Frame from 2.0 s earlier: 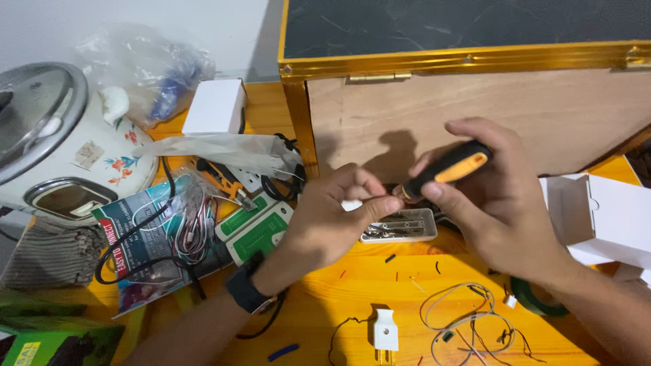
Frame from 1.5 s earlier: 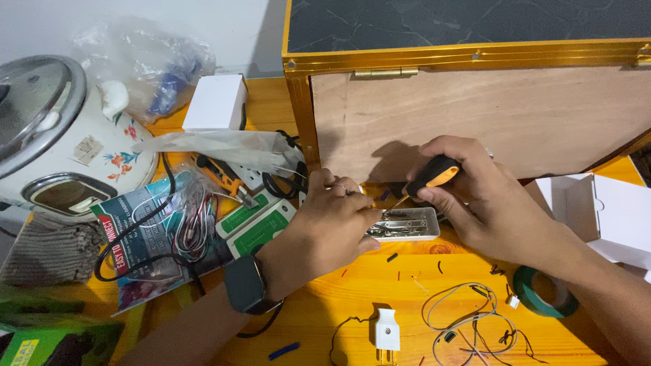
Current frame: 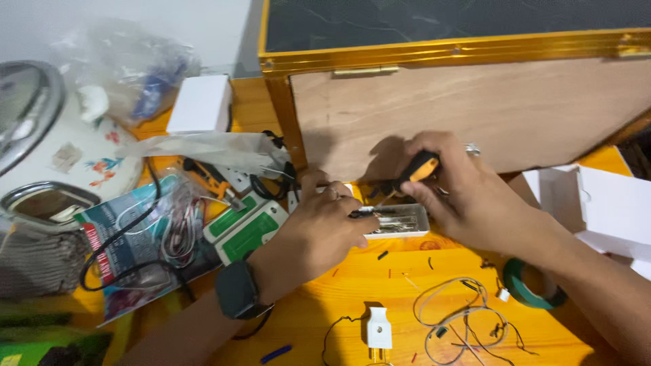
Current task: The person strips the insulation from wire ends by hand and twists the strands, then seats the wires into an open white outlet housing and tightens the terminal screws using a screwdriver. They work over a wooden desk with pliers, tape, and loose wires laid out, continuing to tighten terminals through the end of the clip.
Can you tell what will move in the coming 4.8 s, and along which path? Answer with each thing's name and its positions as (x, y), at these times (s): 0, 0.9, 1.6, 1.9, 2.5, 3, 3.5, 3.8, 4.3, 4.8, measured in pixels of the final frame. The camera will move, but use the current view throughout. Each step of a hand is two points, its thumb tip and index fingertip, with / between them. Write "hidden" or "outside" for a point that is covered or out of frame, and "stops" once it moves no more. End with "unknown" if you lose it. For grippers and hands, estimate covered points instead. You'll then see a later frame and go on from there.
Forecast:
black and orange screwdriver: (411, 175) (423, 180) (422, 181) (418, 189) (420, 182) (428, 174) (418, 180) (411, 191) (418, 185) (407, 195)
black power cord: (260, 323) (187, 269) (187, 268) (186, 271) (270, 301) stops
left hand: (356, 241)/(371, 228) (363, 234)/(370, 235) (358, 234)/(369, 237) (361, 233)/(373, 226) (351, 228)/(362, 222) (362, 240)/(361, 231) (362, 239)/(362, 231) (360, 239)/(364, 230) (362, 238)/(367, 230) (357, 233)/(364, 230)
right hand: (405, 190)/(414, 147) (420, 195)/(421, 150) (419, 197)/(423, 153) (415, 208)/(416, 166) (415, 200)/(415, 153) (425, 186)/(434, 136) (411, 195)/(420, 153) (401, 208)/(413, 165) (405, 202)/(418, 160) (401, 215)/(407, 178)

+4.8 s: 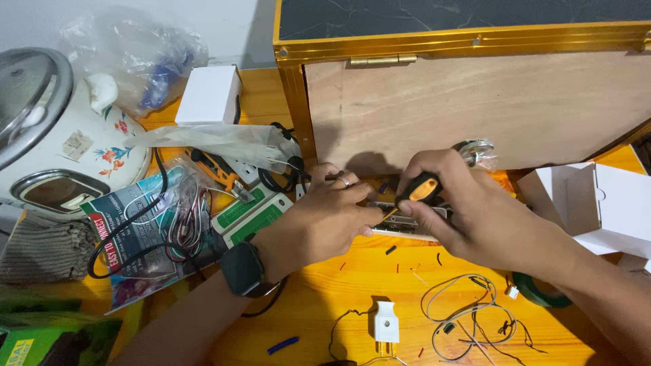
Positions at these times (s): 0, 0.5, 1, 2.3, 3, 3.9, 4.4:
black and orange screwdriver: (415, 192) (434, 171) (427, 172) (423, 190) (416, 190) (414, 192) (423, 179)
black power cord: (276, 297) (279, 291) (279, 294) (278, 294) (190, 260) stops
left hand: (362, 230)/(369, 227) (367, 236)/(371, 211) (372, 238)/(368, 211) (373, 235)/(366, 211) (371, 228)/(360, 216) (372, 228)/(365, 213) (358, 233)/(353, 228)
right hand: (409, 212)/(416, 175) (427, 184)/(434, 146) (422, 189)/(428, 154) (423, 208)/(431, 173) (412, 208)/(419, 176) (412, 210)/(419, 179) (417, 195)/(428, 160)

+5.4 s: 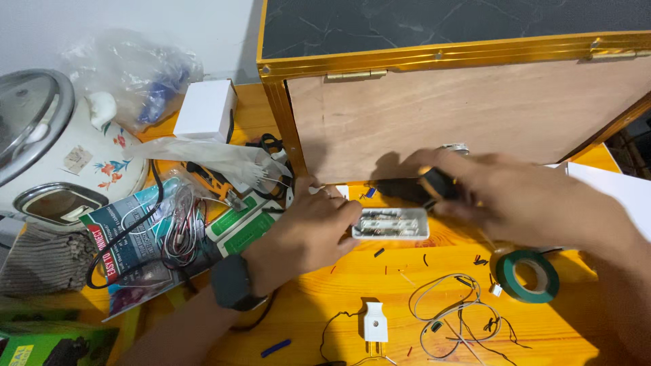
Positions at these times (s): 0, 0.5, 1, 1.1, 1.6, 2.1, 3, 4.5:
white outlet housing: (391, 224) (383, 239) (380, 241) (379, 240) (375, 238) (375, 236) (381, 242) (378, 243)
white outlet cover plate: (340, 192) (340, 192) (340, 192) (340, 192) (331, 201) (340, 199) (376, 235) (375, 240)
black power cord: (267, 309) (272, 303) (273, 310) (272, 309) (272, 303) (272, 303) (270, 308) (267, 231)
left hand: (356, 246)/(347, 227) (343, 242)/(344, 224) (348, 251)/(333, 245) (346, 250)/(334, 245) (321, 217)/(333, 198) (335, 216)/(339, 195) (341, 249)/(351, 239) (354, 272)/(346, 262)
right hand: (441, 216)/(424, 169) (419, 235)/(396, 192) (401, 261)/(378, 229) (401, 263)/(384, 230) (402, 257)/(365, 230) (387, 251)/(356, 214) (411, 249)/(379, 224) (408, 241)/(383, 230)

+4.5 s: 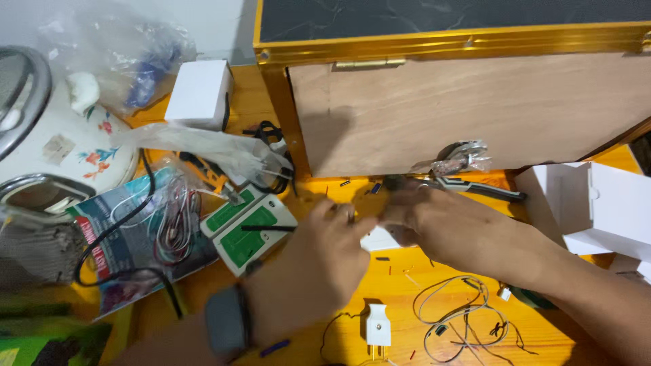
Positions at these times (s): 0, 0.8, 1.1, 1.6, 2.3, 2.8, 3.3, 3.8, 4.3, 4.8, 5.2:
black and orange screwdriver: hidden hidden hidden (443, 217) (443, 217) (434, 221) (466, 195) (540, 167) (542, 217) (526, 216) (500, 215)
white outlet housing: (382, 240) (382, 234) (383, 255) (393, 248) (393, 248) (393, 248) (393, 248) (393, 248) (393, 248) (388, 232) (387, 232)
white outlet cover plate: (380, 238) (382, 231) (383, 251) (393, 245) (393, 245) (393, 245) (393, 245) (393, 245) (393, 245) (387, 230) (387, 230)
black power cord: (267, 229) (267, 310) (262, 313) (282, 302) stops
left hand: (359, 272)/(350, 261) (361, 252)/(352, 225) (358, 272)/(345, 243) (366, 186)/(362, 184) (361, 193)/(376, 178) (364, 201)/(375, 191) (356, 203)/(369, 189) (403, 233)/(401, 225) (390, 230)/(382, 224) (374, 231)/(369, 222) (359, 239)/(358, 234)
right hand: (414, 238)/(388, 226) (396, 242)/(384, 217) (397, 228)/(384, 212) (423, 203)/(426, 196) (427, 228)/(406, 188) (435, 226)/(407, 175) (459, 209)/(451, 181) (469, 178)/(463, 117) (451, 208)/(435, 158) (447, 203)/(439, 163) (450, 205)/(436, 157)

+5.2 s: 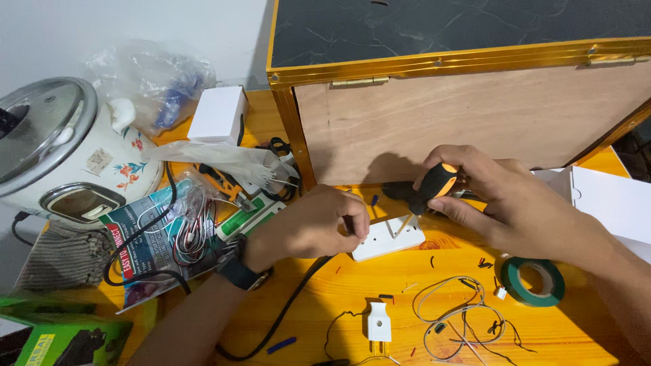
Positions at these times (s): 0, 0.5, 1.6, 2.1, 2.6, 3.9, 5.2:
black and orange screwdriver: (429, 190) (429, 189) (428, 186) (428, 189) (427, 189) (470, 182) (435, 190)
left hand: (360, 243)/(358, 239) (358, 234)/(353, 231) (359, 226)/(374, 217) (362, 240)/(364, 237) (357, 233)/(361, 238) (365, 244)/(359, 242) (345, 233)/(352, 240)

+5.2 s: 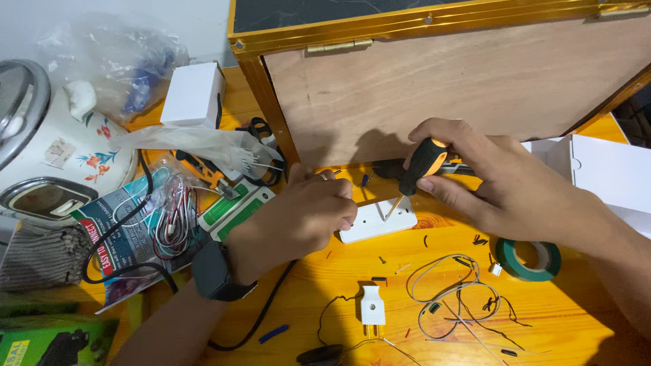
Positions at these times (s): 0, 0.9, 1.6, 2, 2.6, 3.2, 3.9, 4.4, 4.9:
black and orange screwdriver: (419, 169) (420, 168) (420, 167) (440, 161) (451, 164) (444, 172) (458, 158) (454, 160) (447, 161)
white outlet housing: (377, 221) (377, 222) (377, 221) (392, 216) (397, 220) (401, 218) (398, 215) (399, 214) (392, 216)
white outlet cover plate: (377, 219) (377, 220) (377, 219) (392, 214) (397, 218) (401, 216) (398, 213) (399, 212) (392, 214)
left hand: (332, 220)/(340, 227) (340, 217)/(343, 226) (337, 219)/(344, 229) (372, 256)/(378, 253) (401, 217)/(404, 214) (410, 209)/(413, 206) (397, 212)/(400, 212) (395, 212)/(400, 210) (396, 229)/(398, 208)
right hand: (423, 189)/(415, 139) (424, 189)/(415, 139) (424, 189)/(416, 136) (443, 182)/(434, 131) (453, 185)/(446, 138) (441, 195)/(431, 146) (457, 180)/(458, 126) (454, 183)/(455, 134) (451, 182)/(449, 132)

